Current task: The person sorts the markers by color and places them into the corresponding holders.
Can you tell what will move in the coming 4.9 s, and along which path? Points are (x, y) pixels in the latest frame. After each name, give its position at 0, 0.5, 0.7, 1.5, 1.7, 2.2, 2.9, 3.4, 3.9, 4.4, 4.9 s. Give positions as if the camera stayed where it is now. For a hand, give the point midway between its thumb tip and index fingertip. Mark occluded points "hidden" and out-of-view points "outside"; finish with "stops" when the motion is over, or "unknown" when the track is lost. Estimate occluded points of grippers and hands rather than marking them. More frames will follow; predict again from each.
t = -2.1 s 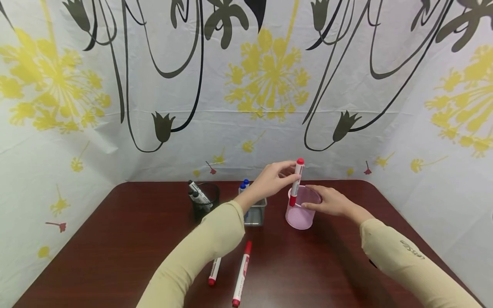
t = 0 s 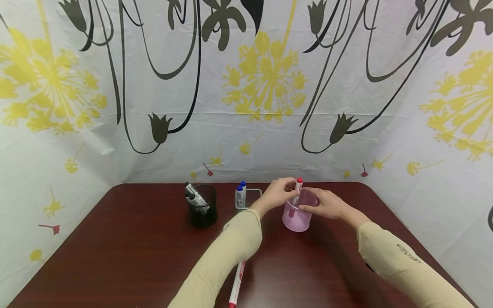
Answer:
white marker with red cap: (238, 279) (238, 279) (238, 279) (238, 279) (238, 279) (238, 279) (239, 275) (245, 280) (262, 281) (272, 256) (276, 222)
left hand: (305, 189) (303, 196) (303, 197) (292, 195) (286, 212) (250, 260) (242, 291) (253, 293) (272, 284) (282, 250) (286, 214)

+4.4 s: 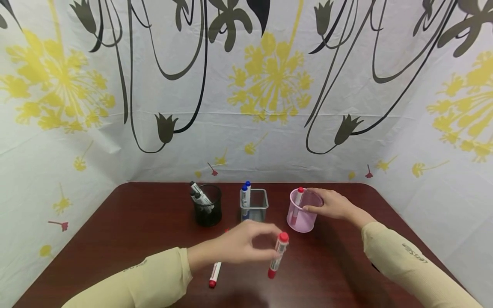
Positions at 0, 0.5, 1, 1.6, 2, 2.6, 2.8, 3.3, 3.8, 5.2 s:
white marker with red cap: (278, 255) (282, 221) (284, 200) (282, 179) (284, 174) (293, 167) (297, 167) (306, 176) (304, 189) (302, 208)
left hand: (288, 250) (291, 214) (294, 193) (290, 171) (293, 166) (301, 160) (305, 160) (314, 169) (313, 182) (315, 195)

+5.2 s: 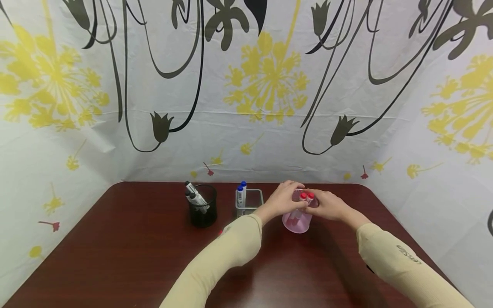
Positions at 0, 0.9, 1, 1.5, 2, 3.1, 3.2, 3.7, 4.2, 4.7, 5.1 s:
white marker with red cap: (221, 233) (221, 233) (221, 233) (221, 233) (214, 259) (229, 267) (232, 268) (255, 265) (269, 243) (279, 212) (278, 198)
left hand: (311, 195) (298, 228) (294, 237) (260, 266) (225, 267) (235, 278) (240, 278) (263, 268) (280, 232) (288, 199) (288, 185)

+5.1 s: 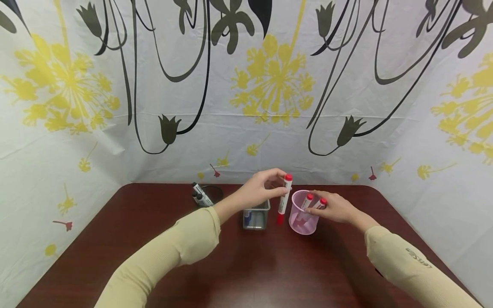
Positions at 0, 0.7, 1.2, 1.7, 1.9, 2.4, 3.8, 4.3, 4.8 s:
white marker with red cap: (284, 198) (286, 178) (290, 173) (298, 173) (301, 174) (306, 177) (300, 201) (298, 206) (299, 206)
left hand: (294, 186) (295, 165) (300, 159) (309, 159) (313, 160) (316, 165) (310, 190) (308, 196) unknown

